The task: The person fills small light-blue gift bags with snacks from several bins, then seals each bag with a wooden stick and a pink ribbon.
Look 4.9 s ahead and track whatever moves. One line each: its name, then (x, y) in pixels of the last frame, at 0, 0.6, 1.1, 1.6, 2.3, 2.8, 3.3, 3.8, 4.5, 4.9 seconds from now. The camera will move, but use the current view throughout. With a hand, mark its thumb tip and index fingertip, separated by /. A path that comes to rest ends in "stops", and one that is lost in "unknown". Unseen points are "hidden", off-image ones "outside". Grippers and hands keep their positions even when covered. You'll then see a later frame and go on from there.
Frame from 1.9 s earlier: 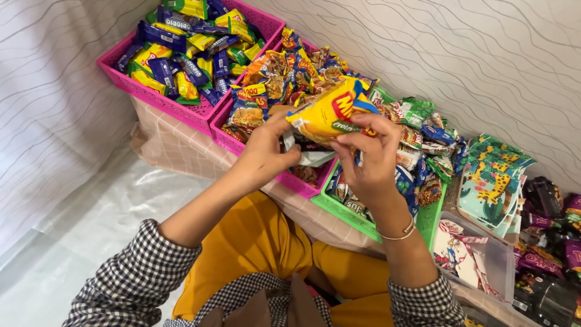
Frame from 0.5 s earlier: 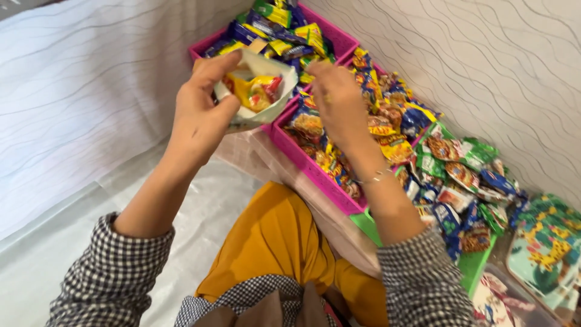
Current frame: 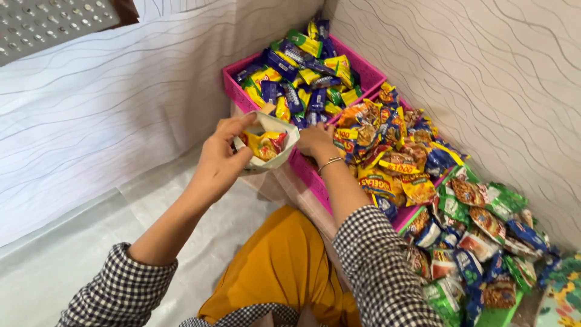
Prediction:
light-blue drawstring gift bag: (266, 144) (260, 142) (255, 144) (254, 147) (246, 150) (254, 150) (257, 148) (255, 153) (293, 209) (312, 275)
yellow snack packet: (264, 144) (259, 143) (254, 144) (252, 148) (245, 150) (253, 151) (256, 149) (255, 154) (289, 221) hidden
blue Goriorio cookie packet: hidden hidden hidden hidden hidden hidden hidden (292, 109) (308, 208) (314, 283)
left hand: (244, 155)/(255, 119) (239, 153)/(251, 118) (233, 156)/(246, 120) (233, 159)/(244, 123) (225, 162)/(237, 125) (233, 162)/(245, 126) (236, 159)/(249, 125) (233, 163)/(246, 129) (271, 219)/(292, 181) (290, 283)/(321, 245)
right hand: (296, 143)/(302, 140) (295, 136)/(299, 136) (297, 137)/(303, 140) (292, 134)/(293, 133) (298, 137)/(294, 125) (294, 136)/(283, 129) (292, 138)/(281, 135) (296, 127)/(291, 110) (324, 208)/(322, 212) (318, 304)/(317, 304)

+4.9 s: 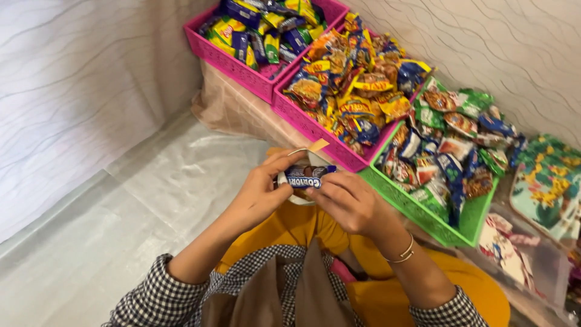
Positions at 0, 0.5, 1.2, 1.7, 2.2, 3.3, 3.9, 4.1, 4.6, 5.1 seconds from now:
light-blue drawstring gift bag: (304, 179) (329, 236) (308, 237) (312, 239) (302, 244) (313, 229) (292, 233) (297, 235) (295, 235) (297, 242)
blue Goriorio cookie packet: (306, 177) (333, 241) (307, 253) (297, 241) (288, 230) hidden hidden hidden (305, 211) hidden
left hand: (286, 190)/(307, 150) (310, 244)/(342, 207) (289, 240)/(312, 208) (291, 252)/(322, 229) (278, 229)/(303, 219) (313, 264)/(295, 219) (279, 216)/(288, 213) (278, 221)/(290, 211) (302, 232)/(292, 226) (303, 214)/(295, 219)
right hand: (312, 192)/(312, 194) (337, 268)/(337, 267) (297, 284)/(307, 254) (299, 256)/(297, 241) (307, 259)/(315, 249) (301, 251)/(307, 250) (313, 248)/(326, 228) (308, 246)/(307, 233) (307, 252)/(300, 252) (324, 252)/(314, 256)

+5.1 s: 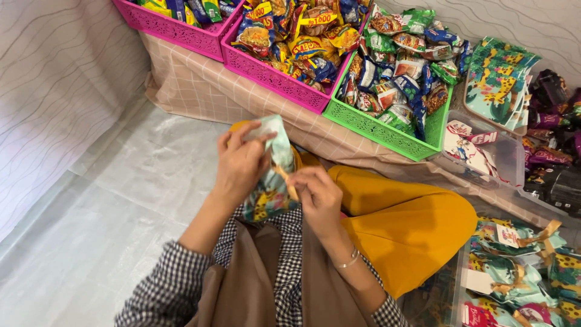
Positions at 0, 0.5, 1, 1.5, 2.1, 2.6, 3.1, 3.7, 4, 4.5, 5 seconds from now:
light-blue drawstring gift bag: (270, 173) (269, 142) (263, 143) (260, 151) (267, 151) (270, 163) (368, 191) (459, 236) (461, 242) (477, 245) (483, 245)
left hand: (270, 146)/(263, 153) (275, 142)/(266, 137) (258, 137)/(253, 140) (257, 127)/(247, 134) (268, 141)/(262, 140) (270, 173)/(262, 154) (377, 177)/(372, 167) (472, 212)/(481, 219) (476, 215)/(496, 235) (472, 260)/(477, 235) (489, 267)/(486, 262)
right hand: (297, 175)/(288, 180) (281, 165)/(272, 168) (282, 170)/(271, 176) (289, 188)/(282, 197) (282, 170)/(284, 153) (281, 173)/(286, 163) (384, 199)/(398, 199) (479, 239)/(489, 243) (456, 241)/(469, 251) (485, 244)/(496, 237) (493, 268)/(496, 260)

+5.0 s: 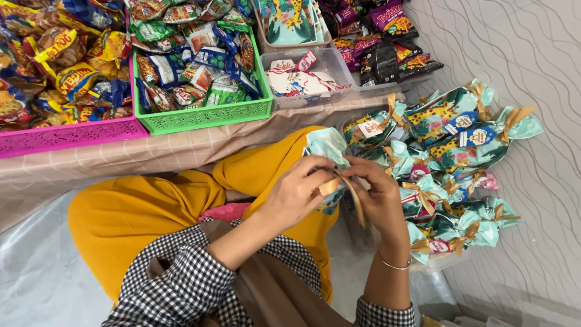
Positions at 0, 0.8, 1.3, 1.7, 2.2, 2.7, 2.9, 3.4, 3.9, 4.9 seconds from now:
light-blue drawstring gift bag: (327, 168) (338, 165) (319, 161) (316, 153) (310, 156) (322, 155) (322, 154) (319, 157) (327, 155) (314, 151)
left hand: (336, 185)/(334, 182) (330, 179)/(341, 177) (337, 190)/(339, 199) (342, 199)/(342, 212) (327, 193)/(341, 199) (323, 163)/(314, 158) (323, 164)/(318, 165) (315, 164)/(320, 168) (321, 169)/(321, 141) (334, 166)/(339, 161)
right hand: (348, 178)/(344, 172) (332, 187)/(349, 179) (324, 166)/(333, 160) (328, 151)/(339, 144) (326, 158)/(332, 154) (329, 163)/(336, 164) (332, 164)/(337, 165) (330, 168)/(334, 170) (339, 169)/(343, 174) (352, 167)/(352, 168)

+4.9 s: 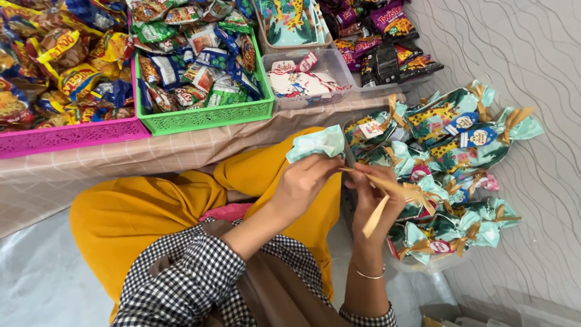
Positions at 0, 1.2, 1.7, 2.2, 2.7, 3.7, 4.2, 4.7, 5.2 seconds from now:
light-blue drawstring gift bag: (317, 151) (307, 145) (307, 119) (311, 104) (314, 102) (319, 118) (317, 126) (324, 147) (321, 148)
pink and white gift tag: (307, 63) (307, 63) (301, 54) (309, 39) (330, 37) (338, 27) (344, 109) (368, 150) (355, 185)
left hand: (337, 166)/(342, 161) (300, 126)/(306, 127) (304, 109)/(307, 108) (314, 90)/(314, 90) (317, 84)/(319, 82) (321, 104)/(321, 103) (324, 117)/(326, 114) (332, 136)/(337, 136) (332, 138)/(331, 138)
right hand: (355, 167)/(355, 168) (323, 74)/(321, 70) (303, 67)/(297, 65) (304, 60)/(309, 56) (329, 52)/(325, 42) (368, 72)/(376, 54) (368, 108)/(381, 85) (379, 135)/(384, 125) (378, 169)/(380, 158)

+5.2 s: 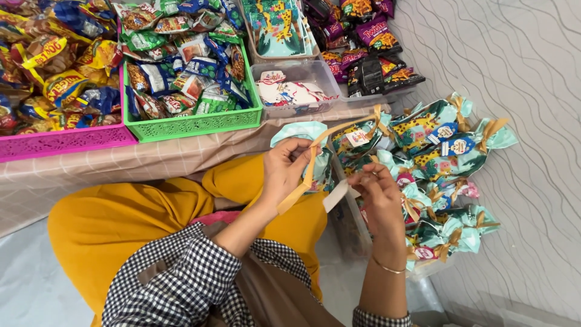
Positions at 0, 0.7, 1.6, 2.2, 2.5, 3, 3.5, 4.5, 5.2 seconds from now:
light-blue drawstring gift bag: (307, 157) (313, 158) (314, 159) (313, 160) (318, 162) (319, 165) (328, 169) (330, 161) (326, 171)
pink and white gift tag: (338, 194) (338, 177) (331, 184) (317, 189) (320, 193) (318, 191) (325, 196) hidden hidden
left hand: (318, 148)/(317, 148) (328, 166)/(322, 158) (321, 168)/(318, 167) (323, 172)/(319, 169) (324, 169)/(321, 164) (318, 162)/(317, 162) (320, 176)/(324, 159) (330, 171)/(332, 164) (301, 188)/(305, 183)
right hand: (363, 178)/(365, 167) (330, 169)/(341, 158) (331, 173)/(338, 165) (328, 174)/(341, 167) (326, 173)/(342, 162) (348, 179)/(363, 172) (365, 172)/(382, 175) (314, 189)/(324, 181) (342, 176)/(337, 180)

